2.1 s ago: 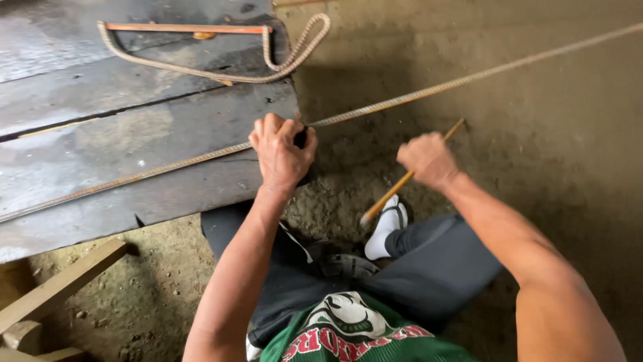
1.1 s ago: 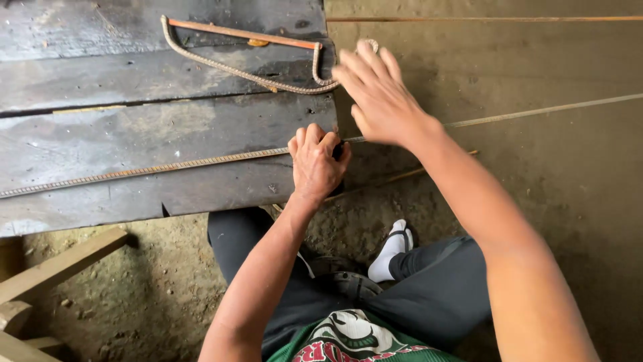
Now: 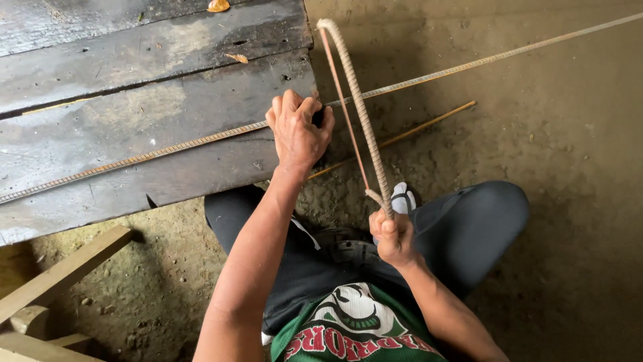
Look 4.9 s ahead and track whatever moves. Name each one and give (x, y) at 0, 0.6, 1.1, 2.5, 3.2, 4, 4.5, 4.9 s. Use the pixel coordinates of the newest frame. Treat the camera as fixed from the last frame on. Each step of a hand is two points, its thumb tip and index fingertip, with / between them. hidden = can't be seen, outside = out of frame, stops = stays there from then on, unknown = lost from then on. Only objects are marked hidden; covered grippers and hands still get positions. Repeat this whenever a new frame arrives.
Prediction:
hacksaw with bent rebar frame and orange blade: (364, 121) (355, 142) (344, 114) (347, 104) (262, 32) (240, 65) stops
short rusty rebar piece: (390, 140) (390, 140) (390, 140) (390, 140) (390, 140) (390, 140) (388, 152) (522, 133)
left hand: (328, 113)/(317, 113) (326, 113)/(316, 114) (327, 111)/(318, 114) (327, 112)/(317, 115) (313, 115)/(316, 113) (314, 113)/(316, 111) (322, 109)/(324, 110) (325, 116)/(323, 107)
right hand: (386, 221)/(382, 239) (380, 237)/(379, 256) (357, 207)/(364, 230) (362, 197)/(358, 221) (306, 80)/(335, 71) (414, 142)/(398, 147) (382, 151)/(376, 158) (498, 132)/(497, 137)

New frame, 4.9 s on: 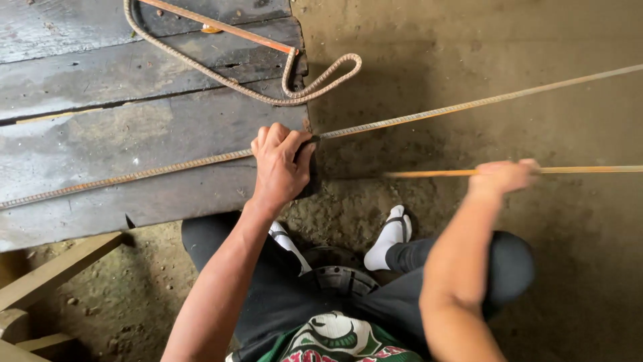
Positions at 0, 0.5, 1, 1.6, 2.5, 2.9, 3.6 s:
short rusty rebar piece: (522, 171) (509, 121) (495, 113) (517, 114) (491, 107) (515, 104) (502, 107)
long ribbed steel rebar: (299, 141) (297, 144) (301, 142) (301, 148) (298, 148) (317, 144) (322, 147)
left hand: (312, 146)/(310, 137) (324, 158)/(312, 137) (323, 149)/(315, 137) (325, 152)/(317, 143) (320, 152)/(311, 145) (407, 136)/(386, 112) (400, 138)/(375, 136)
right hand: (498, 166)/(497, 171) (574, 105)/(562, 118) (572, 95)/(557, 90) (546, 94)/(537, 114) (545, 94)/(536, 80) (547, 90)/(536, 83) outside

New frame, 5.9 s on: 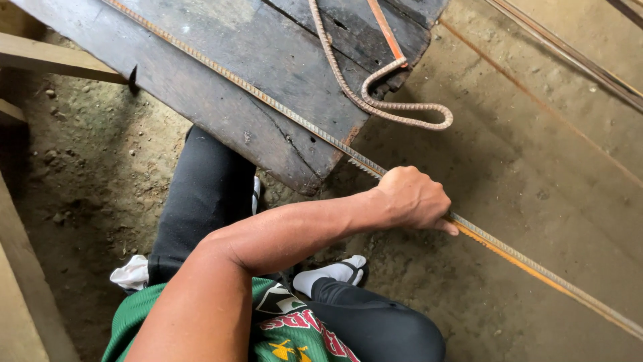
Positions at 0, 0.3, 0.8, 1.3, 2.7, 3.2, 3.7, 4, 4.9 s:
hacksaw with bent rebar frame and orange blade: (337, 70) (337, 70) (337, 70) (337, 70) (309, 29) (451, 137) (438, 117) (500, 159) (485, 169)
short rusty rebar piece: (512, 259) (500, 249) (492, 272) (399, 251) stops
long ribbed steel rebar: (327, 138) (331, 138) (333, 140) (344, 147) (298, 131) (300, 131) (309, 134) (330, 148) (308, 146)
left hand: (455, 233)/(422, 213) (455, 230)/(426, 214) (455, 226)/(427, 204) (441, 220)/(426, 206) (314, 138)/(303, 115) (313, 141)/(306, 126) (323, 156)/(316, 141) (344, 173)/(343, 156) (343, 125)/(345, 100)
right hand: outside outside/(579, 291) (525, 287)/(498, 272) (509, 244)/(485, 221) (359, 132)/(373, 126) (412, 192)/(414, 200) (429, 199)/(439, 218) (459, 215)/(457, 235) (449, 218)/(443, 219)

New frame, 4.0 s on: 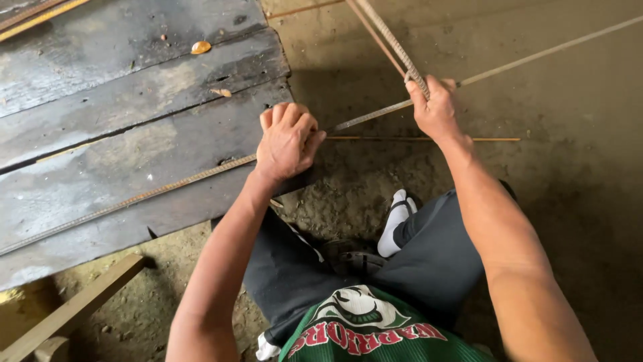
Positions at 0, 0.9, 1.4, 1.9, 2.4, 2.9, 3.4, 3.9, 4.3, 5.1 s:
hacksaw with bent rebar frame and orange blade: (387, 35) (387, 46) (368, 122) (370, 158) (367, 160) (339, 170) (374, 160) (363, 168) (358, 134) (340, 155)
long ribbed steel rebar: (301, 139) (289, 151) (295, 148) (298, 145) (299, 144) (302, 144) (310, 140) stops
left hand: (323, 139)/(312, 131) (293, 117)/(278, 105) (294, 119)/(278, 102) (312, 128)/(290, 102) (317, 134)/(310, 121) (319, 140)/(313, 135) (329, 134)/(312, 140) stops
right hand: (407, 87)/(420, 99) (401, 94)/(401, 99) (392, 214)/(387, 224) (389, 260)/(387, 267) (387, 261)/(385, 266) (361, 270)/(375, 271) (395, 254)/(393, 271) (385, 267)/(388, 277) (370, 214)/(368, 221) (361, 247)/(366, 250)

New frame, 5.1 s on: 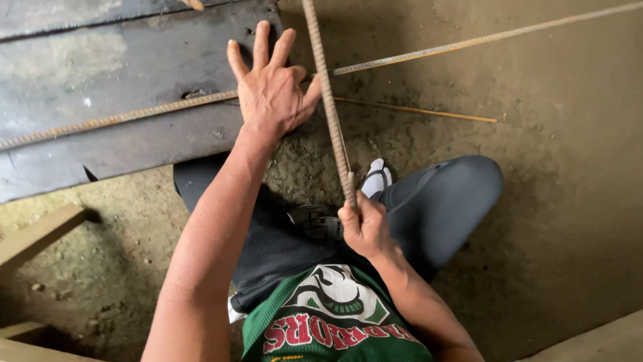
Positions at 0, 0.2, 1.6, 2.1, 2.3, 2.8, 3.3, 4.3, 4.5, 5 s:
hacksaw with bent rebar frame and orange blade: (330, 106) (325, 111) (347, 77) (344, 50) (346, 53) (359, 115) (342, 44) (364, 142) (351, 83) (321, 56)
right hand: (346, 208)/(350, 211) (344, 219)/(355, 224) (363, 180)/(351, 162) (356, 142)/(338, 136) (359, 142)/(360, 172) (376, 216)/(378, 237) (345, 147)/(346, 154) (379, 235)/(380, 253) (364, 172)/(361, 199) (342, 152)/(346, 174)

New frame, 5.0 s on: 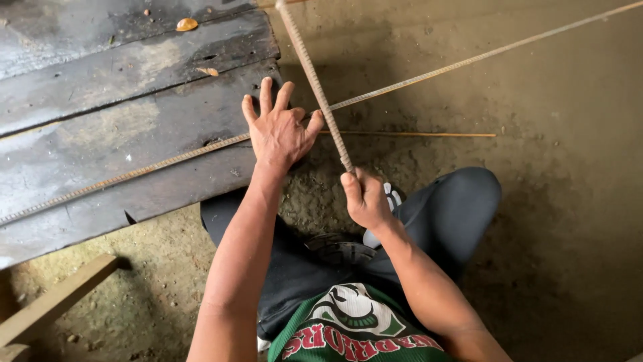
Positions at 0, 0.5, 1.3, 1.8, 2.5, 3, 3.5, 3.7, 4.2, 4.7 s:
hacksaw with bent rebar frame and orange blade: (318, 96) (338, 116) (335, 95) (325, 65) (331, 82) (329, 96) (321, 118) (338, 144) (330, 87) (346, 117)
right hand: (346, 175)/(352, 195) (364, 200)/(356, 193) (358, 182)/(347, 170) (350, 149)/(340, 150) (358, 162)/(349, 170) (356, 178)/(342, 179) (355, 201)/(356, 216) (365, 227)/(365, 238) (353, 168)/(350, 177) (366, 204)/(364, 214)

